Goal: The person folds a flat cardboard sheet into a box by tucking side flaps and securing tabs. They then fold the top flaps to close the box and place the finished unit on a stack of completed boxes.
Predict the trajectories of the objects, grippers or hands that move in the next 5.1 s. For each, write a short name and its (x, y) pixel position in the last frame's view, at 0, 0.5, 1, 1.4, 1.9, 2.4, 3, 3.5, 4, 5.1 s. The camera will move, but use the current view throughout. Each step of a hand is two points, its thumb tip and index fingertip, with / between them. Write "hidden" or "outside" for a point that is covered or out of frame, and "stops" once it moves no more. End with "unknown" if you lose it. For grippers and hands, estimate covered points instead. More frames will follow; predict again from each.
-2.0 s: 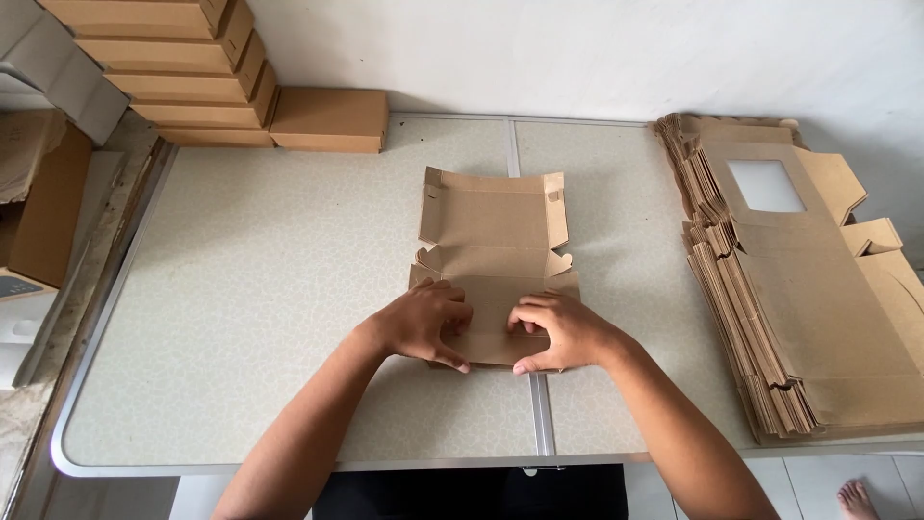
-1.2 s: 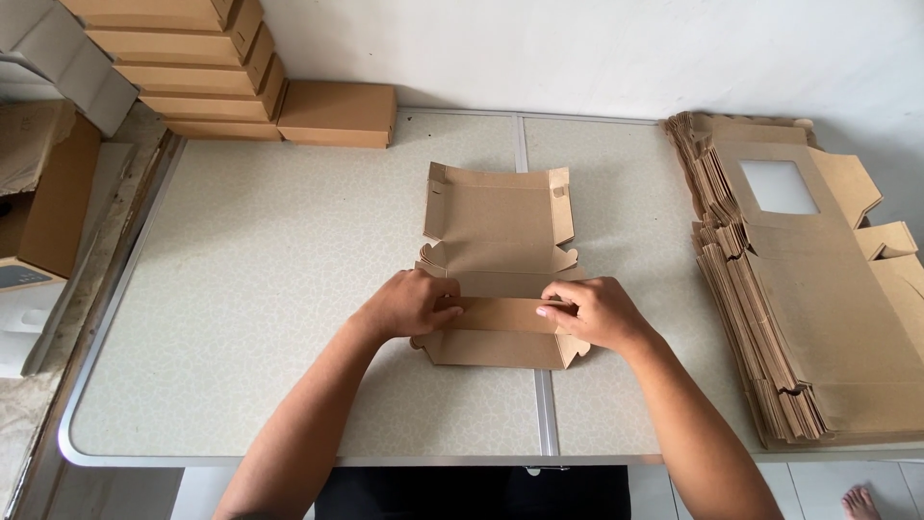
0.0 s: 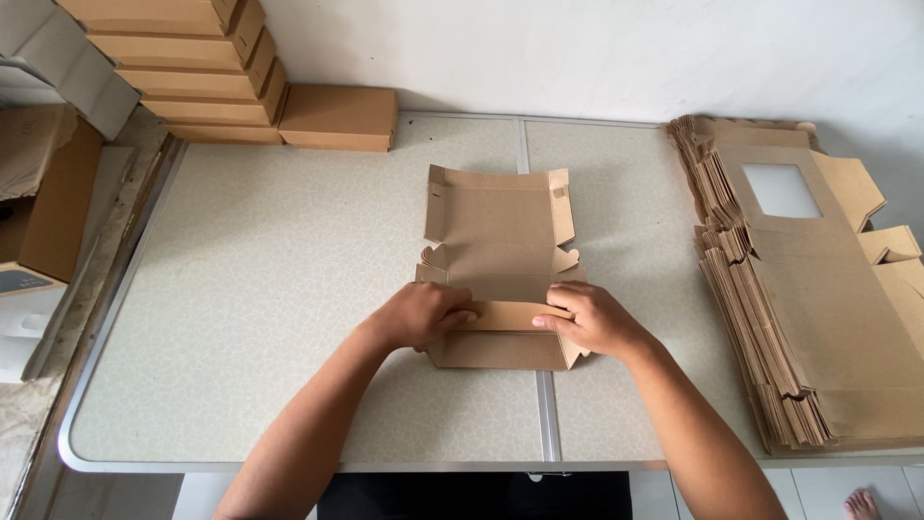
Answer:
left hand: (465, 318)/(461, 315) (460, 299)/(455, 295) (464, 322)/(460, 291) (467, 319)/(456, 303) (425, 280)/(403, 292) (423, 282)/(407, 285) (434, 280)/(415, 289) (453, 286)/(435, 288) (472, 313)/(461, 272) (457, 291)/(457, 281)
right hand: (536, 319)/(565, 320) (554, 334)/(551, 292) (552, 311)/(559, 293) (569, 274)/(591, 287) (568, 277)/(593, 294) (561, 280)/(590, 291) (560, 276)/(588, 291) (561, 279)/(572, 275) (541, 303)/(552, 289) (543, 308)/(547, 277)

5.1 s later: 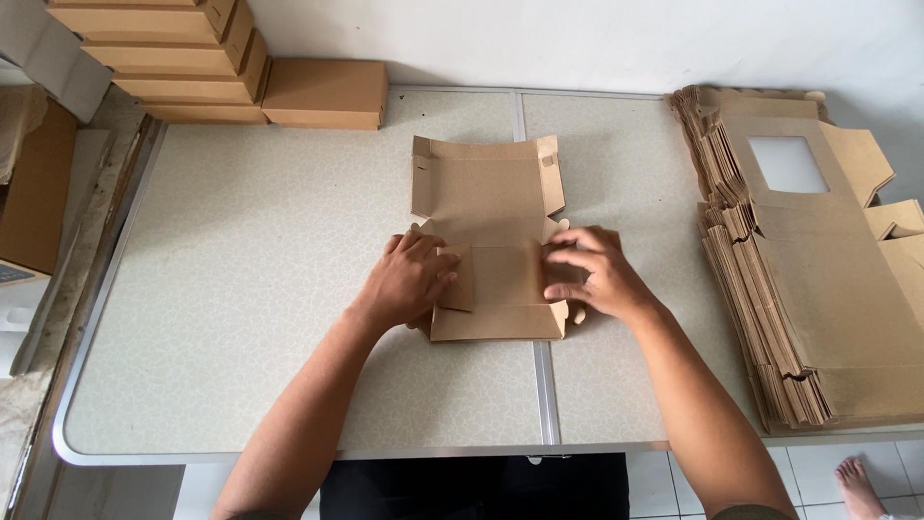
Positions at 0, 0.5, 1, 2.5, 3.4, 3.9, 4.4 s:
left hand: (452, 278)/(452, 266) (426, 257)/(415, 221) (423, 251)/(425, 227) (423, 248)/(425, 221) (457, 269)/(446, 239) (460, 274)/(447, 236) (456, 278)/(449, 246)
right hand: (541, 294)/(546, 260) (556, 247)/(564, 216) (558, 239)/(561, 216) (557, 242)/(564, 226) (546, 262)/(544, 238) (538, 267)/(548, 227) (540, 270)/(544, 247)

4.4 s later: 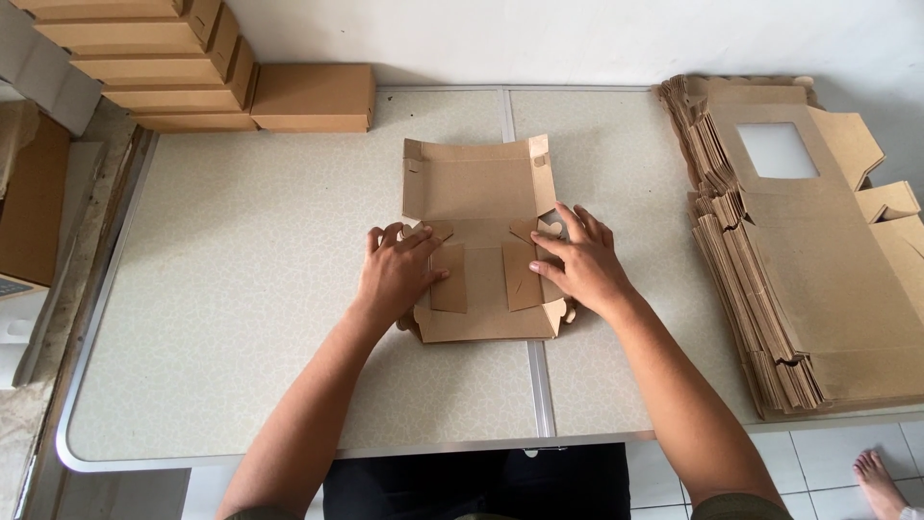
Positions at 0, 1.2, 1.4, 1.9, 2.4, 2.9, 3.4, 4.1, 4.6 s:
left hand: (446, 275)/(439, 243) (405, 307)/(409, 231) (416, 323)/(418, 234) (435, 342)/(430, 241) (445, 333)/(428, 239) (437, 325)/(422, 244) (436, 307)/(417, 282) (460, 293)/(445, 293) (512, 279)/(511, 296)
right hand: (530, 264)/(534, 241) (561, 289)/(557, 262) (560, 309)/(553, 271) (538, 329)/(542, 290) (535, 329)/(546, 287) (536, 340)/(552, 287) (540, 332)/(558, 299) (527, 310)/(542, 294) (517, 300)/(533, 295)

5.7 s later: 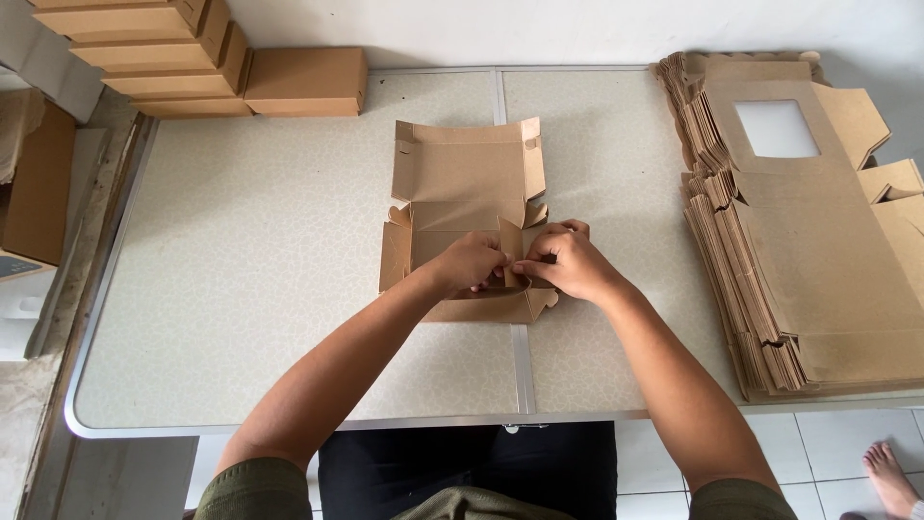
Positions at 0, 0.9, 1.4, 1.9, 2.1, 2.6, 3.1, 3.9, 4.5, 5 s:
left hand: (508, 259)/(507, 273) (510, 257)/(508, 273) (522, 257)/(518, 275) (529, 254)/(524, 276) (533, 255)/(520, 274) (536, 252)/(516, 233) (530, 270)/(533, 235) (538, 279)/(536, 243) (445, 268)/(441, 242) (418, 258)/(427, 237)
right hand: (514, 271)/(530, 271) (519, 273)/(525, 269) (539, 292)/(535, 279) (533, 293)/(535, 275) (531, 291)/(536, 277) (540, 284)/(549, 260) (539, 287)/(543, 259) (539, 285)/(529, 240) (547, 271)/(549, 253) (484, 283)/(492, 263)

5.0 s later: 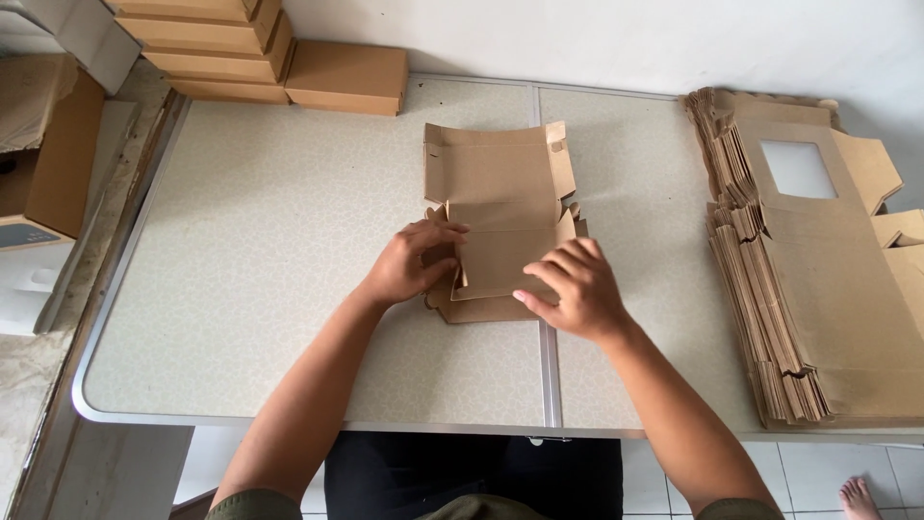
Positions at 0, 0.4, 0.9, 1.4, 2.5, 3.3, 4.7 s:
left hand: (453, 263)/(466, 242) (460, 283)/(458, 275) (454, 321)/(465, 291) (453, 315)/(465, 289) (443, 285)/(443, 266) (443, 287)/(439, 273) (436, 288)/(431, 252)
right hand: (519, 292)/(527, 274) (480, 267)/(481, 274) (480, 261)/(476, 268) (474, 252)/(471, 261) (465, 252)/(465, 261) (458, 247)/(459, 257) (448, 269)/(444, 245)

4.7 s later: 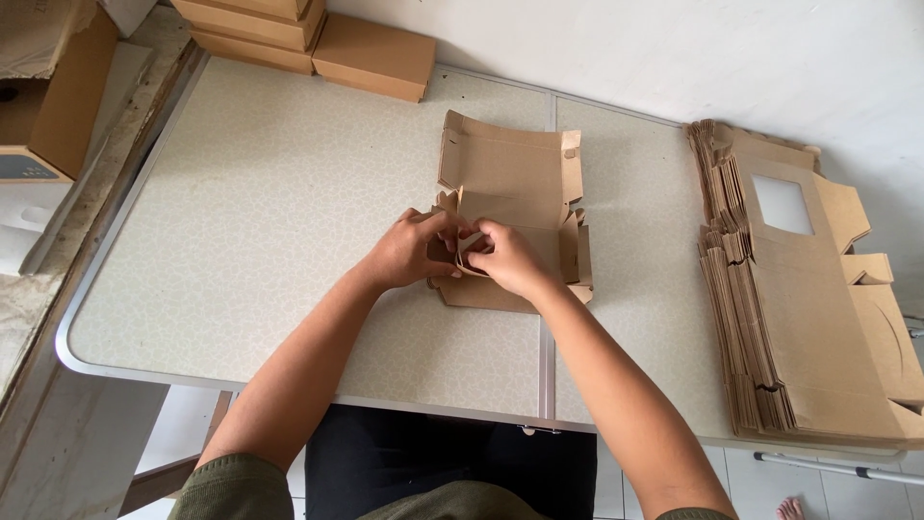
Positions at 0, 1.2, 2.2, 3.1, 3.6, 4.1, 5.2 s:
brown cardboard box blank: (511, 215) (516, 218) (514, 213) (514, 214) (517, 214) (516, 215) (478, 219)
left hand: (456, 277)/(458, 241) (453, 263)/(467, 240) (445, 255)/(457, 242) (448, 232)/(462, 228) (475, 285)/(466, 245) (460, 273)/(457, 251) (508, 306)/(493, 300)
right hand: (466, 260)/(463, 236) (471, 268)/(478, 257) (462, 266)/(460, 266) (457, 268)/(461, 270) (478, 267)/(494, 254) (605, 223)/(592, 209) (531, 248)/(533, 233)

